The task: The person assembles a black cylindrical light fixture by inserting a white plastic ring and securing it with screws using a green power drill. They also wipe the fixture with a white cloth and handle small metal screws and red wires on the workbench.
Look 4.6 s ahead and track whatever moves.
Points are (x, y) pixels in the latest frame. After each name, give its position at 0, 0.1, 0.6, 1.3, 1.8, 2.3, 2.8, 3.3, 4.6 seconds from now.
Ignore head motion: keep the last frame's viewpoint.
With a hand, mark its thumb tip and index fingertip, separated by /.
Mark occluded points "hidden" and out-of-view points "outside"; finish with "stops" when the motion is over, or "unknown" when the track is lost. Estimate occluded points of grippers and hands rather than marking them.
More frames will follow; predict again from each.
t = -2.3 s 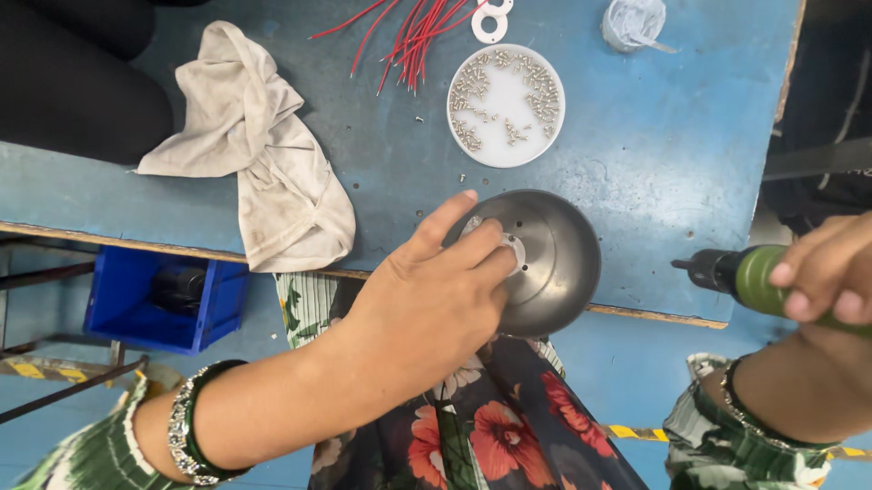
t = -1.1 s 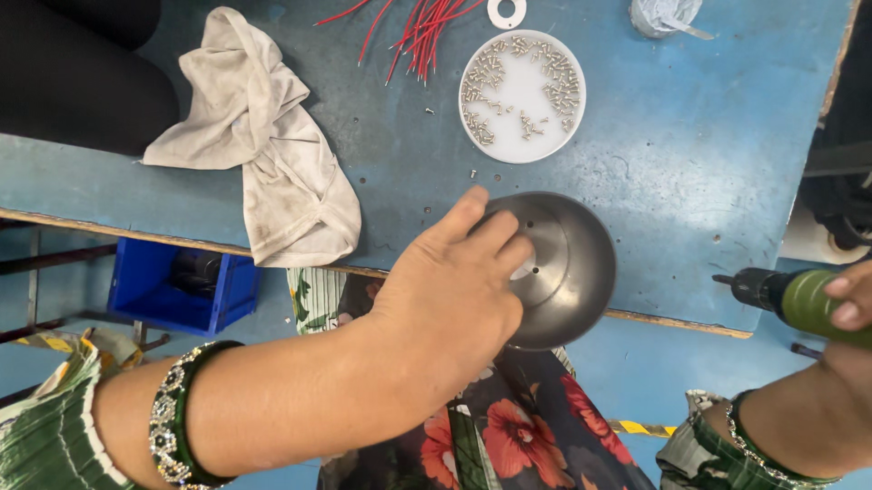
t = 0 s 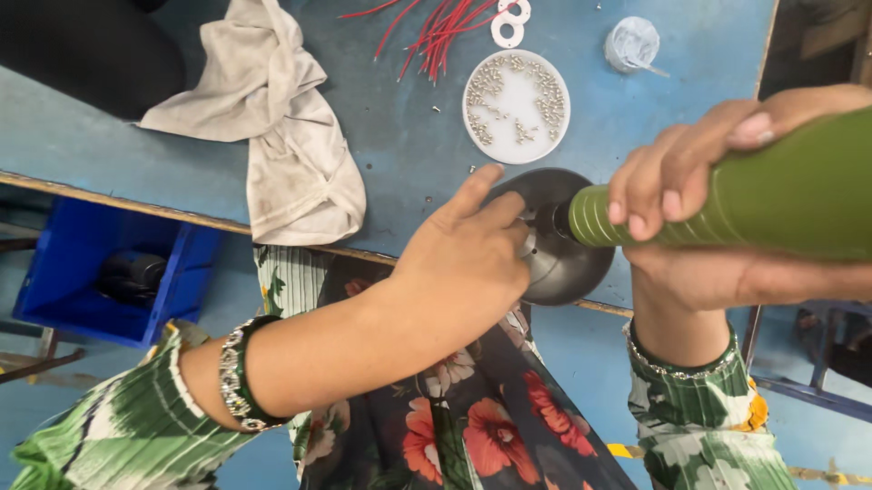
green power drill: (749, 195) (739, 193) (725, 188) outside outside outside outside outside outside
left hand: (492, 280)/(494, 270) (491, 279)/(494, 270) (495, 283)/(493, 265) (543, 237)/(547, 232) (530, 225)/(531, 225) (545, 340)/(531, 261) (532, 330)/(508, 258) (522, 321)/(505, 262) (545, 239)/(543, 237)
right hand: outside/(736, 170) outside/(725, 161) outside/(692, 157) outside outside outside outside/(711, 138) outside/(707, 147) outside

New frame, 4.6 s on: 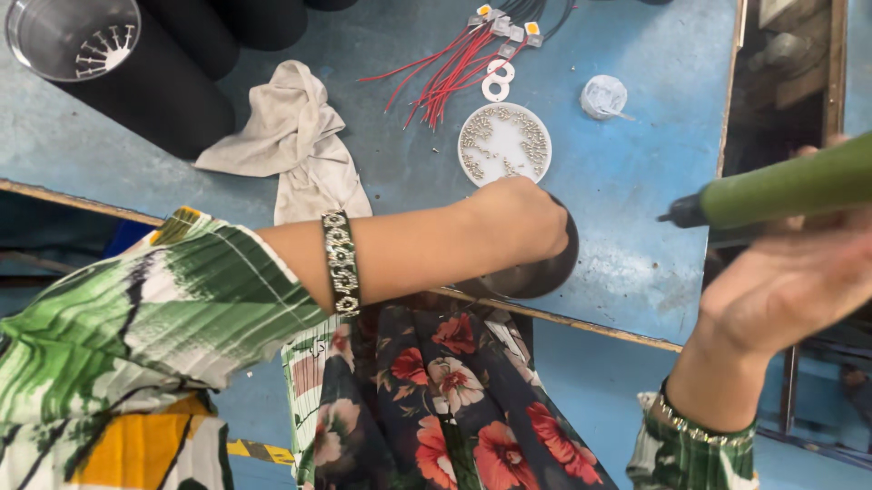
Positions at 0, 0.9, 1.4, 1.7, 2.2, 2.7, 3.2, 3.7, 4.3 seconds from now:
green power drill: (804, 185) (706, 36) stops
black cylindrical light fixture: (520, 248) (520, 248) (520, 248) (520, 248) (520, 248) (520, 248) (520, 248) (506, 231) (452, 264)
white cloth: (293, 143) (293, 143) (297, 182) (381, 268) (396, 318) (423, 294) (353, 253) (297, 214) (353, 247)
left hand: (524, 244)/(522, 243) (369, 132)/(368, 114) (312, 178)/(311, 167) (350, 293)/(352, 284) (394, 368)/(401, 315) (380, 395)/(352, 323) (338, 237)/(338, 208) (285, 196)/(251, 206) (442, 302)/(446, 276)
right hand: outside/(857, 172) (594, 285)/(621, 250) (555, 320)/(590, 300) (435, 352)/(438, 285) (407, 267)/(383, 289) (446, 302)/(399, 282) (500, 410)/(481, 364) (476, 295)/(550, 188) (434, 315)/(478, 215)

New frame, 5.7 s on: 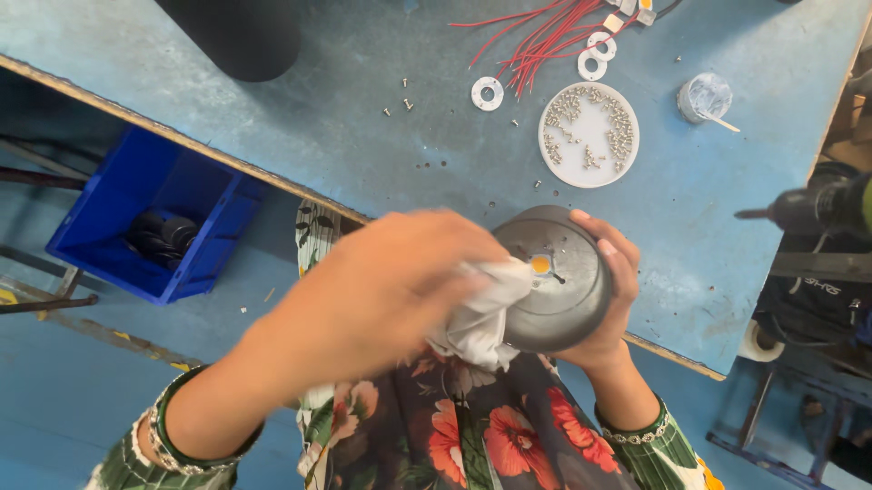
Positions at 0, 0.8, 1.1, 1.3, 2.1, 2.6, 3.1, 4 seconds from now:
black cylindrical light fixture: (545, 279) (557, 278) (555, 276) (536, 277) (530, 273) (538, 270) (549, 272) (540, 221)
white cloth: (480, 310) (396, 206) (422, 244) (414, 274) (415, 252) (415, 244) (413, 246) (285, 112)
left hand: (468, 290)/(486, 264) (379, 175)/(385, 165) (443, 265)/(455, 240) (517, 326)/(525, 298) (481, 321)/(490, 302) (486, 309)/(490, 294) (510, 293)/(512, 278) (273, 51)/(271, 13)
right hand: (496, 312)/(605, 248) (507, 323)/(626, 241) (502, 320)/(620, 241) (493, 315)/(598, 245) (490, 310)/(590, 243) (487, 321)/(599, 241) (495, 315)/(611, 241) (546, 294)/(656, 195)

